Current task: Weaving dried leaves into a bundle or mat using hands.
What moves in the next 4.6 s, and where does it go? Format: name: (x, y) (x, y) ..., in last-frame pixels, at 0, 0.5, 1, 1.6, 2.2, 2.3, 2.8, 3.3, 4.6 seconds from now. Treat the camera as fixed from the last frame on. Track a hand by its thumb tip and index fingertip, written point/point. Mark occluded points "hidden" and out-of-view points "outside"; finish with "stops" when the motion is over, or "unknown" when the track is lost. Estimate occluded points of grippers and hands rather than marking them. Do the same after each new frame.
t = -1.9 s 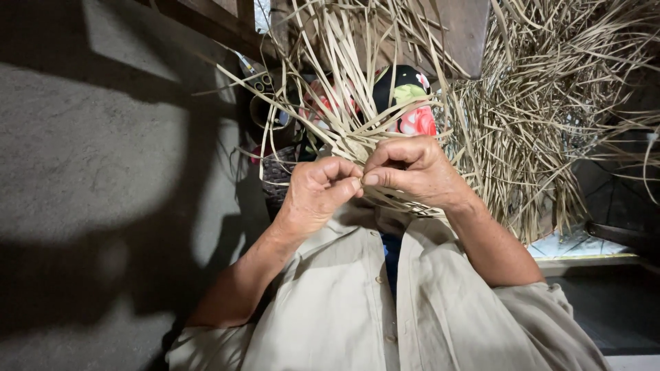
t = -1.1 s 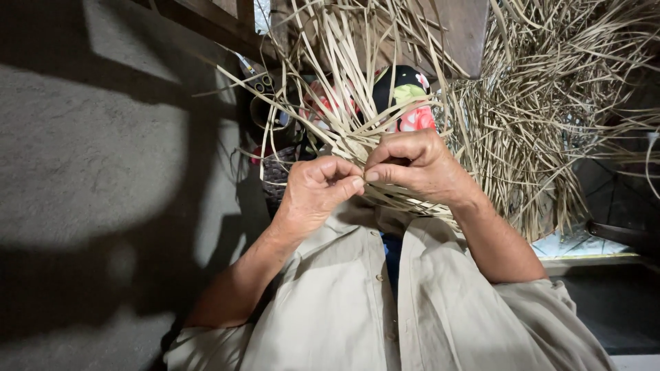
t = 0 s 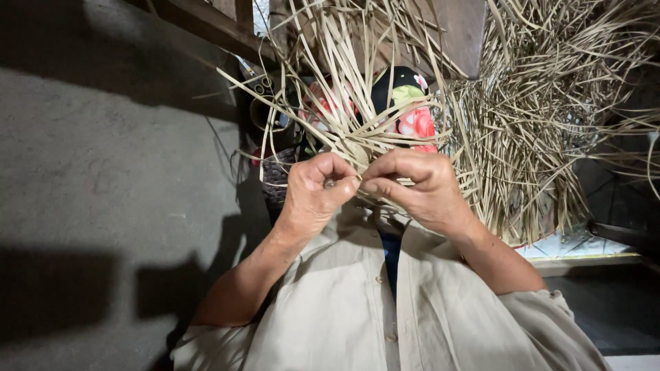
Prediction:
right hand: (363, 188)/(366, 184) (372, 185)/(374, 183) (374, 185)/(373, 182) (375, 182)/(376, 173) (365, 180)/(361, 175) (363, 182)/(362, 179) (368, 180)/(365, 174) (363, 180)/(362, 175) (365, 176)/(364, 170)

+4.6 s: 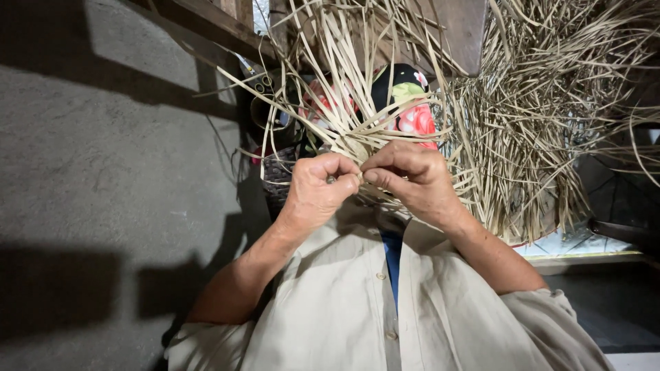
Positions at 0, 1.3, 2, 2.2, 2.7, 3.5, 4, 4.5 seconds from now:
long dried leaf strip: (361, 174) (369, 178) (363, 168) (362, 167) (365, 168) (365, 177) (330, 94) (333, 138)
left hand: (359, 182)/(363, 180) (364, 186)/(368, 184) (358, 175)/(360, 176) (359, 168)/(360, 173) (364, 170)/(364, 172) (360, 180)/(362, 181) (205, 132)/(209, 121) (359, 148)/(362, 156)
right hand: (365, 176)/(364, 170) (369, 178)/(371, 179) (368, 172)/(369, 167) (369, 172)/(367, 167) (369, 165)/(369, 165) (370, 182)/(369, 177) (434, 143)/(436, 135) (348, 231)/(355, 227)

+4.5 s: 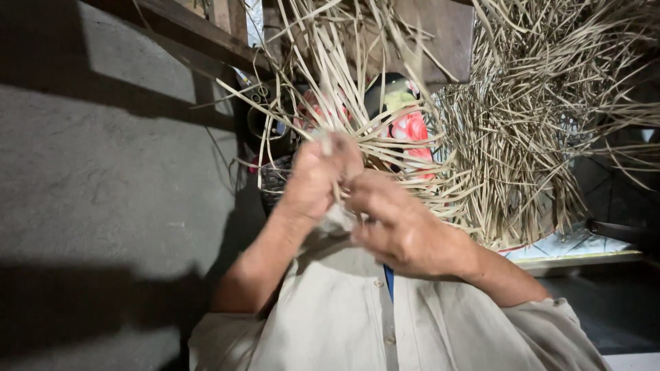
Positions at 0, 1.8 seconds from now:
long dried leaf strip: (328, 144) (386, 73)
left hand: (354, 154)/(357, 162) (380, 143)/(394, 136)
right hand: (344, 236)/(351, 231) (394, 163)/(393, 159)

